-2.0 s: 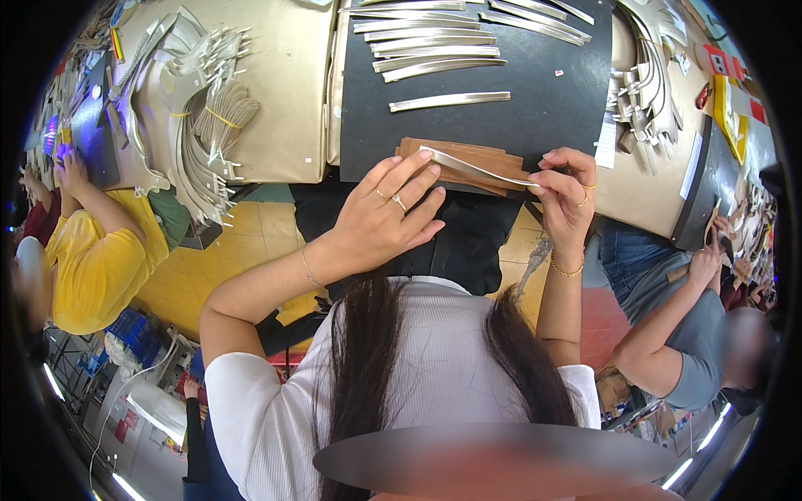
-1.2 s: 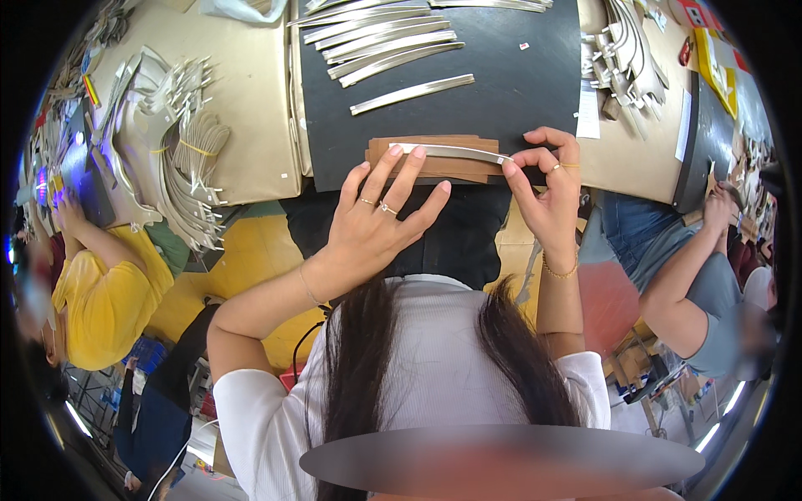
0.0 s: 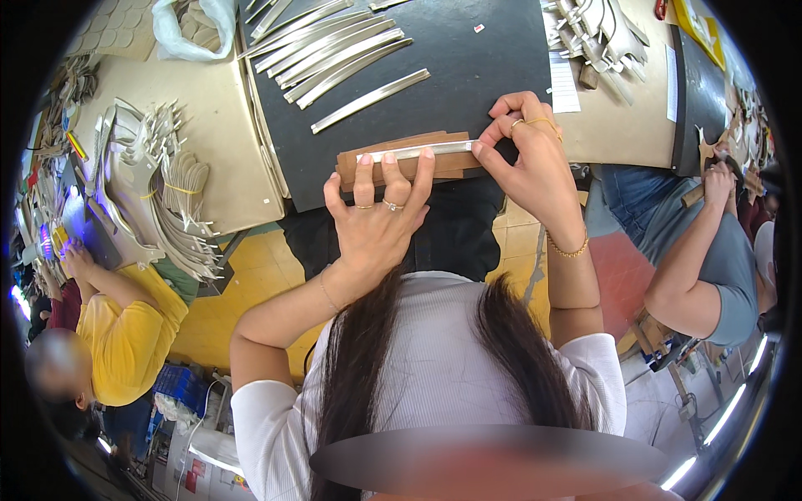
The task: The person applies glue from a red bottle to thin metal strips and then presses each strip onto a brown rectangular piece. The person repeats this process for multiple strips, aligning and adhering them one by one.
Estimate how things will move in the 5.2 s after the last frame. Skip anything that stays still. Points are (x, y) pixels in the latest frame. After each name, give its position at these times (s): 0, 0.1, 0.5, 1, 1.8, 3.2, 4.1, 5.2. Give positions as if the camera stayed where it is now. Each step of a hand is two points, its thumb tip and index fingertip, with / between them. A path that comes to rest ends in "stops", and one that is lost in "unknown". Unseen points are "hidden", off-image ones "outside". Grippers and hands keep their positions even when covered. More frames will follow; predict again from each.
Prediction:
thin silver strip: (416, 152) (416, 151) (417, 151) (410, 148) (404, 143) (513, 55) stops
thin silver strip: (371, 99) (371, 99) (371, 99) (371, 99) (371, 99) hidden (420, 147) (419, 142)
brown rectangular piece: (409, 164) (409, 164) (409, 164) (409, 164) (390, 163) (499, 62) stops
left hand: (417, 204)/(428, 159) (419, 200)/(434, 158) (423, 187)/(450, 150) (400, 207)/(380, 161) (371, 174)/(354, 151) (385, 200)/(369, 165) (392, 202)/(368, 169) (402, 205)/(361, 165)
right hand: (479, 147)/(488, 146) (479, 146)/(488, 145) (477, 144)/(493, 141) (463, 138)/(482, 122) (397, 151)/(406, 139) (343, 132)/(341, 119) (484, 146)/(495, 141) (481, 140)/(492, 132)

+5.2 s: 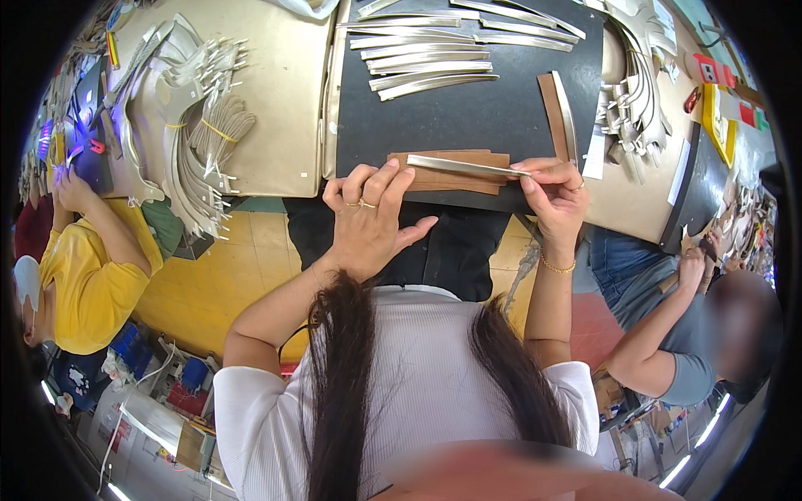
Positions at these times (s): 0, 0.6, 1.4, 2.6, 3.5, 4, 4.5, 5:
thin silver strip: (466, 167) (466, 166) (465, 163) (456, 161) (461, 157) (458, 159) (459, 165) (562, 106)
brown rectangular piece: (451, 173) (451, 173) (451, 173) (451, 173) (451, 173) (452, 173) (453, 176) (552, 123)
left hand: (425, 220)/(410, 170) (423, 220)/(413, 164) (417, 216)/(420, 165) (400, 206)/(414, 164) (399, 197)/(414, 161) (396, 206)/(402, 165) (392, 202)/(404, 165) (397, 208)/(403, 166)
right hand: (520, 181)/(532, 177) (517, 179)/(529, 177) (519, 174)/(527, 172) (508, 159)/(512, 169) (436, 206)/(428, 163) (480, 172)/(487, 138) (498, 174)/(510, 173) (584, 146)/(593, 138)

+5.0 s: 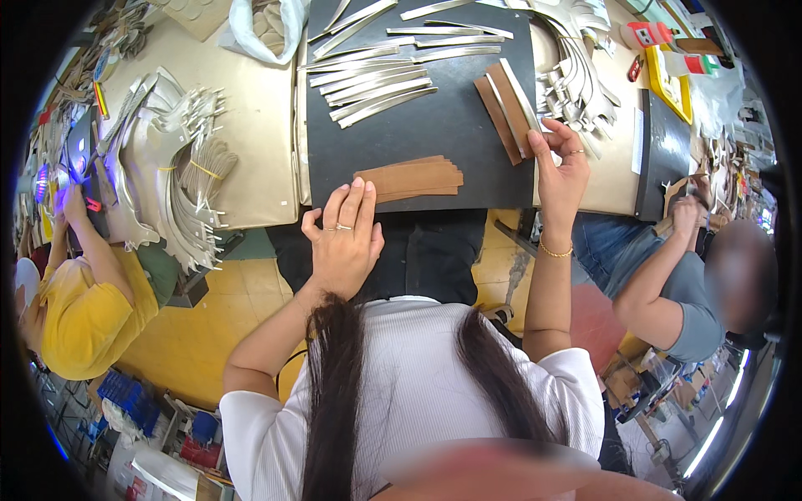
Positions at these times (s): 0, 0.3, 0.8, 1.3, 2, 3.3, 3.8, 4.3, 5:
thin silver strip: (387, 104) (387, 104) (396, 104) (409, 103) (414, 179) (416, 180) (414, 177) (407, 173) (406, 172)
left hand: (372, 227)/(370, 185) (380, 228)/(374, 185) (385, 230)/(376, 187) (384, 231)/(377, 190) (381, 235)/(376, 192) (384, 238)/(377, 195) (382, 235)/(376, 195) (388, 231)/(385, 182) (390, 221)/(405, 178)
right hand: (531, 135)/(539, 126) (503, 125)/(521, 109) (369, 126)/(370, 120) (402, 107)/(398, 96) (458, 188)/(463, 180) (457, 188)/(461, 180) (457, 182)/(460, 175) (455, 170)/(460, 175) (451, 167)/(463, 172)

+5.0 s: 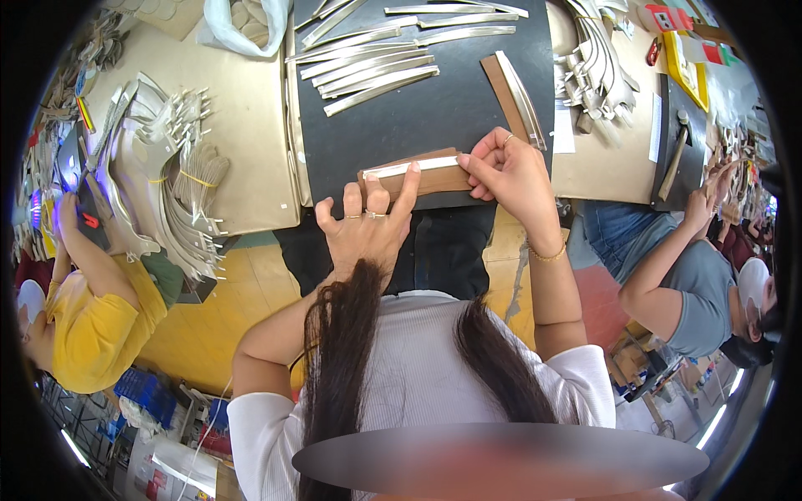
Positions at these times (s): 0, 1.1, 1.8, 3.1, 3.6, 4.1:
thin silver strip: (414, 167) (416, 179) (427, 188) stops
left hand: (398, 213)/(413, 171) (369, 212)/(348, 163) unknown
right hand: (462, 158)/(475, 162) (455, 193)/(460, 165) unknown

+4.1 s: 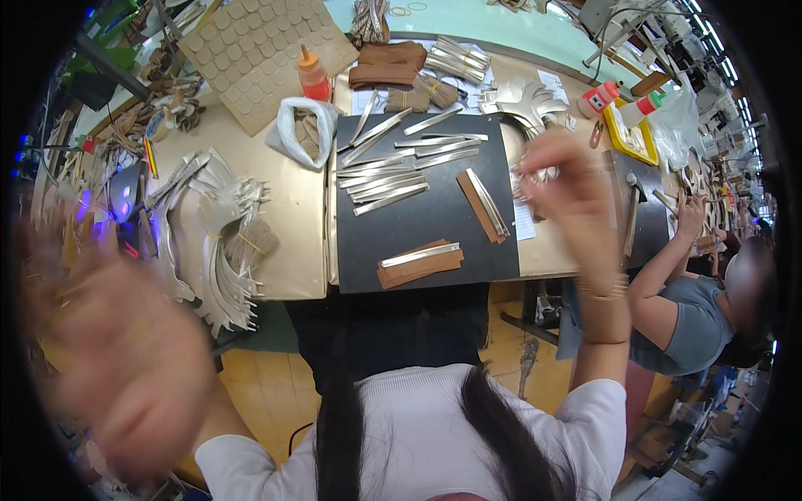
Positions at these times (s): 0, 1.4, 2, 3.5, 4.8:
thin silver strip: (421, 254) (403, 258) (413, 260) (481, 202) (481, 202)
thin silver strip: (391, 198) (391, 198) (391, 198) (386, 204) (488, 218)
brown rectangular piece: (421, 264) (405, 271) (414, 271) (479, 207) (479, 207)
right hand: (499, 205)/(502, 195) (404, 264)/(391, 255) (413, 271)/(396, 259) (398, 206)/(400, 199) (495, 212)/(506, 192)

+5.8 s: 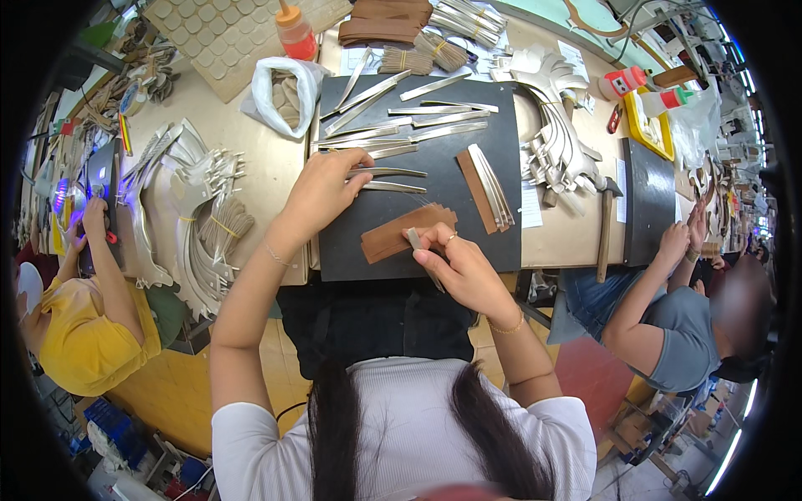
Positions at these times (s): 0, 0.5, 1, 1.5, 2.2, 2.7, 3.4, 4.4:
thin silver strip: (425, 258) (419, 250) (430, 269) (464, 246) (410, 251) (408, 252) (423, 250) (414, 249)
stack of brown rectangular pieces: (406, 233) (405, 239) (420, 249) (419, 260) stops
left hand: (368, 177)/(366, 163) (362, 181)/(362, 166) (390, 224)/(402, 197) (381, 241)/(393, 223) (396, 307)/(397, 273) unknown
right hand: (416, 253)/(428, 252) (425, 258)/(427, 242) (433, 278)/(433, 255) (458, 257)/(464, 248) (413, 249)/(417, 242) (412, 247)/(416, 243) (452, 243)/(459, 239) (447, 255)/(439, 237)

